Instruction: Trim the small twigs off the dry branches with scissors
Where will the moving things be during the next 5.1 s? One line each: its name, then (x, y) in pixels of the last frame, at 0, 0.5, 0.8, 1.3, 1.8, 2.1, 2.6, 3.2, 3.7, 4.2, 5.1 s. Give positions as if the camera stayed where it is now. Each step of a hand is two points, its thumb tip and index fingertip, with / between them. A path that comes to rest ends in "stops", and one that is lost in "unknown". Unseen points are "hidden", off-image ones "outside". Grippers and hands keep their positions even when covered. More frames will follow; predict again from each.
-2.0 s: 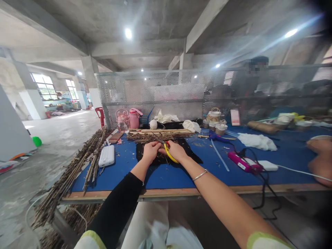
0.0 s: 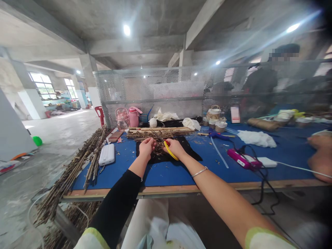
thin dry branch: (156, 141) (158, 139) (159, 136) (158, 135) (158, 134) (159, 136) (159, 137) (160, 139) stops
left hand: (154, 138)/(153, 138) (161, 142)/(161, 143) (163, 144)/(163, 144) (162, 146)/(165, 144) (161, 147)/(165, 145) (162, 147)/(165, 144) (164, 146)/(166, 144) (163, 145)/(165, 144) (163, 147)/(165, 145) (161, 145)/(164, 144) (161, 144)/(164, 142)

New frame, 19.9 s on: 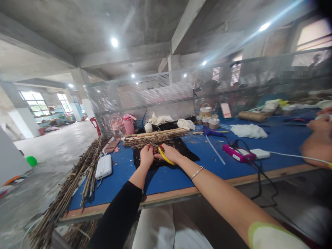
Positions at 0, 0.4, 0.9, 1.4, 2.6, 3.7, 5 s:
scissors with yellow and red handles: (160, 149) (159, 149) (160, 149) (160, 149) (164, 146) (177, 139) (179, 139)
left hand: (152, 147)/(155, 149) (152, 146)/(154, 148) (151, 145)/(153, 147) (152, 146)/(153, 146) (153, 153)/(149, 157) (154, 142)/(154, 141) (153, 140)/(153, 139)
right hand: (155, 157)/(161, 151) (155, 155)/(162, 152) (155, 154)/(162, 152) (155, 153)/(162, 151) (156, 146)/(165, 153) (175, 139)/(175, 146) (173, 142)/(178, 142)

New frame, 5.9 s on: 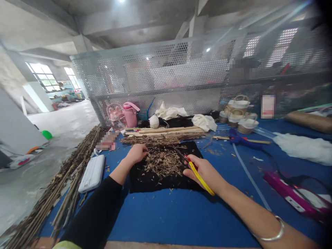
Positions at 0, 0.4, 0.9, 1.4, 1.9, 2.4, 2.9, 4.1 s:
scissors with yellow and red handles: (190, 164) (191, 162) (192, 160) (186, 154) (190, 140) (183, 146) (194, 137) (178, 146)
thin dry branch: (162, 147) (164, 146) (169, 143) (165, 144) (166, 146) (159, 151) (164, 146) (154, 146)
left hand: (147, 153)/(148, 153) (154, 149)/(150, 151) (153, 147)/(153, 147) (149, 145)/(152, 146) (151, 151)/(154, 149) (146, 154)/(148, 150) (146, 153)/(148, 151) (138, 145)/(137, 141)
right hand: (182, 172)/(189, 168) (183, 168)/(189, 166) (184, 164)/(190, 164) (178, 156)/(186, 159) (185, 130)/(183, 139) (173, 147)/(174, 149) (182, 135)/(184, 138) (175, 150)/(177, 146)

